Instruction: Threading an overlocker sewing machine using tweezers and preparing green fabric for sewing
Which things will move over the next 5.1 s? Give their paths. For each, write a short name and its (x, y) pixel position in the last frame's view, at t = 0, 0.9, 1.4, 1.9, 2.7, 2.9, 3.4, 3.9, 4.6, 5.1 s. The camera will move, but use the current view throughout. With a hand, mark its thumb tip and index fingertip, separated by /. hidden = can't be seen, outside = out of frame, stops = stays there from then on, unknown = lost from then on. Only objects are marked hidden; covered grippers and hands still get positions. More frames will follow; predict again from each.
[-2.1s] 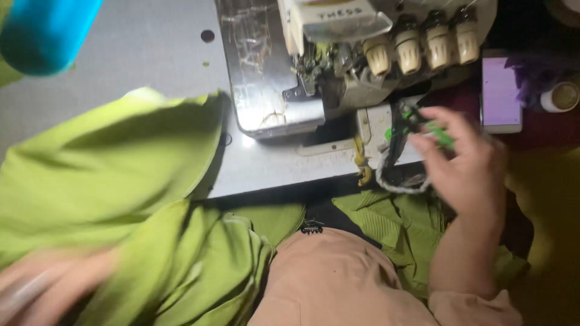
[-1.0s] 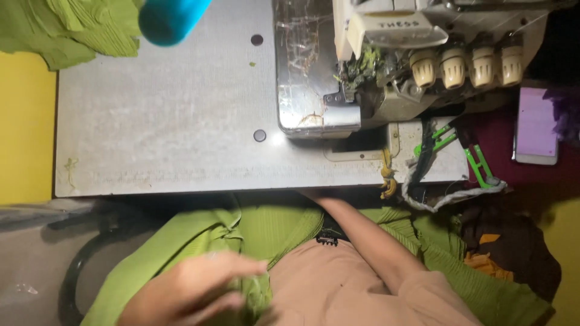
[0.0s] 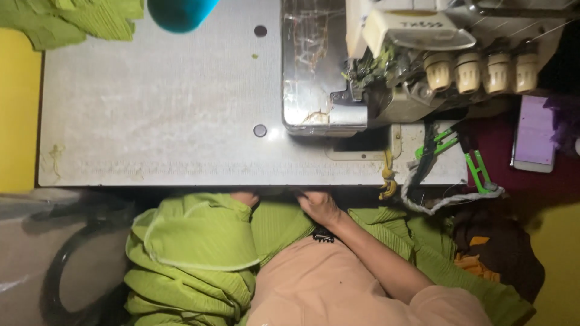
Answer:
green ribbed fabric piece: (279, 222) (270, 232) (317, 228) (380, 99) hidden hidden hidden hidden hidden outside
left hand: (262, 196)/(261, 189) (245, 206)/(248, 205) (159, 201)/(175, 187) outside (338, 85)/(320, 87) (338, 108)/(324, 88) (337, 88)/(336, 87) (358, 79)/(327, 77) (351, 105)/(354, 65) (354, 107)/(354, 60)
right hand: (302, 202)/(301, 202) (323, 203)/(322, 201) (359, 215)/(354, 204) (342, 165)/(350, 147) (358, 144)/(358, 148) (353, 158)/(363, 175) (359, 161)/(366, 171) (354, 164)/(362, 176) (349, 163)/(351, 163) (343, 172)/(342, 164)

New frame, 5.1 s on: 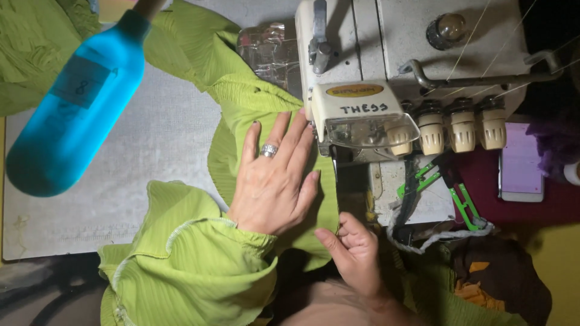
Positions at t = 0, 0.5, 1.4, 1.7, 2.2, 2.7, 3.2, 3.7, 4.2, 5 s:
green ribbed fabric piece: (249, 131) (270, 150) (277, 173) (261, 155) (258, 122) (236, 85) (202, 100) (227, 139) (214, 153) (192, 188)
left hand: (318, 175)/(313, 126) (321, 266)/(318, 256) outside/(326, 317) (314, 227)/(316, 193) (313, 214)/(316, 194) (313, 180)/(299, 144) (281, 115)/(264, 84) (195, 161)/(175, 142) (68, 203)/(85, 200) (196, 311)/(197, 276)
right hand: (318, 233)/(316, 224) (316, 251)/(317, 241) (331, 295)/(325, 279) (315, 310)/(312, 298) (313, 253)/(318, 225) (324, 200)/(319, 174) (323, 206)/(322, 179) (315, 250)/(305, 231) (194, 238)/(188, 220) (208, 231)/(221, 187)

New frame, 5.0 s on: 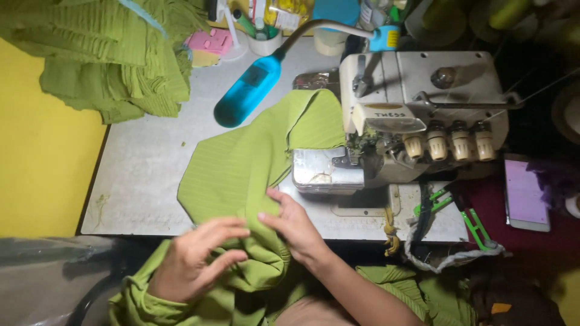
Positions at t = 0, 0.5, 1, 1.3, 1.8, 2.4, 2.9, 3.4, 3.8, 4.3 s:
green ribbed fabric piece: (254, 177) (296, 172) (295, 173) (307, 164) (286, 182) (292, 167) (294, 166) (293, 162) (290, 149) (304, 147)
left hand: (253, 263)/(255, 237) (290, 279)/(275, 250) (242, 143)/(254, 127) (293, 169)/(276, 158) (252, 193)/(225, 168) (343, 178)/(339, 172) (338, 168)/(328, 165) (328, 168)/(339, 168) (349, 179)/(345, 143) (355, 207)/(341, 194)
right hand: (258, 215)/(266, 188) (294, 277)/(280, 256) (333, 220)/(326, 213) (291, 220)/(306, 194) (317, 260)/(328, 253) (347, 214)/(359, 227) (356, 223)/(365, 229) (357, 217)/(375, 226) (351, 211)/(352, 215) (351, 230)/(349, 219)

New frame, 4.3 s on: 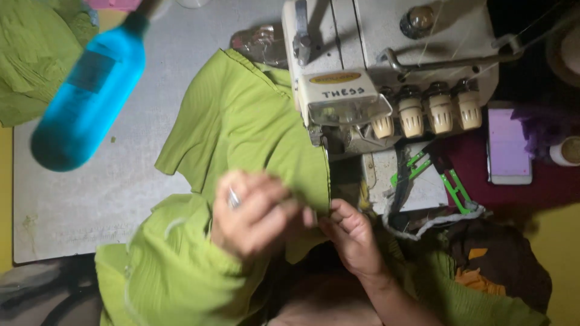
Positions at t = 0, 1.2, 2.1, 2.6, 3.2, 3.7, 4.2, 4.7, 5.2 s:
green ribbed fabric piece: (249, 136) (264, 169) (237, 128) (223, 106) (207, 113) (237, 170) (191, 204) (192, 203) (218, 181)
green thread snips with black blades: (454, 187) (454, 187) (454, 187) (454, 187) (442, 184) (442, 192) (168, 237) (135, 234) (338, 214)
left hand: (316, 213)/(296, 198) (333, 311)/(331, 284) (306, 202)/(313, 186) (305, 168)/(294, 143) (281, 118)/(244, 92) (208, 177)/(197, 174) (76, 216)/(38, 183) (73, 216)/(32, 191) (278, 248)/(247, 233)
right hand: (321, 221)/(318, 209) (341, 277)/(326, 261) (319, 235)/(320, 223) (313, 184)/(311, 163) (429, 183)/(437, 173) (424, 203)/(442, 185) (170, 253)/(164, 234) (140, 242)/(133, 220) (334, 219)/(335, 196)

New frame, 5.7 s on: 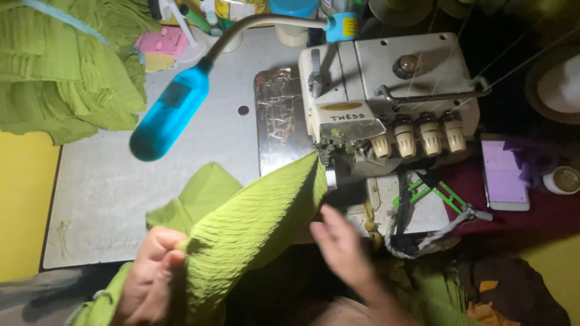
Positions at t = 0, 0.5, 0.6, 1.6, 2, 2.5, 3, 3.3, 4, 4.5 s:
green ribbed fabric piece: (249, 222) (276, 181) (277, 182) (267, 166) (269, 162) (272, 200) (237, 181) (246, 155) (255, 160) (247, 161)
left hand: (174, 253)/(187, 254) (290, 169)/(292, 154) (310, 178)/(317, 155) (307, 205)/(321, 191) (306, 209)/(317, 188) (236, 238)/(232, 230) (32, 136)/(45, 116) (298, 204)/(320, 187) (305, 216)/(315, 205) (301, 218)/(315, 206)
right hand: (332, 223)/(320, 208) (312, 226)/(318, 213) (328, 210)/(335, 210) (298, 231)/(307, 241) (294, 228)/(295, 231) (297, 240)/(324, 256) (294, 260)/(285, 238) (311, 223)/(306, 205) (292, 242)/(290, 231) (294, 241)/(293, 241)

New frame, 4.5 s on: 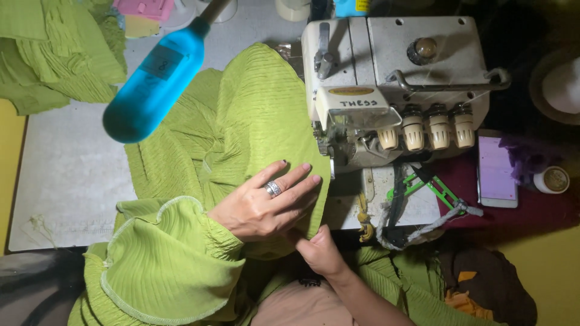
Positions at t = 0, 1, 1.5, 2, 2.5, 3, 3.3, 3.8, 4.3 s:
green ribbed fabric piece: (240, 145) (239, 144) (236, 139) (235, 138) (239, 143) (241, 143) (243, 143) (239, 137) (245, 131)
left hand: (299, 210)/(313, 198) (298, 221)/(315, 193) (301, 214)/(316, 186) (300, 214)/(319, 186) (298, 212)/(322, 180) (304, 210)/(313, 183) (305, 219)/(323, 187) (305, 218)/(323, 187) (300, 203)/(316, 175)
right hand: (286, 231)/(285, 231) (288, 234)/(285, 203) (292, 220)/(286, 215) (283, 217)/(276, 205) (294, 218)/(286, 214) (280, 232)/(282, 207) (287, 239)/(284, 231) (297, 217)/(294, 218) (293, 207)/(291, 211)

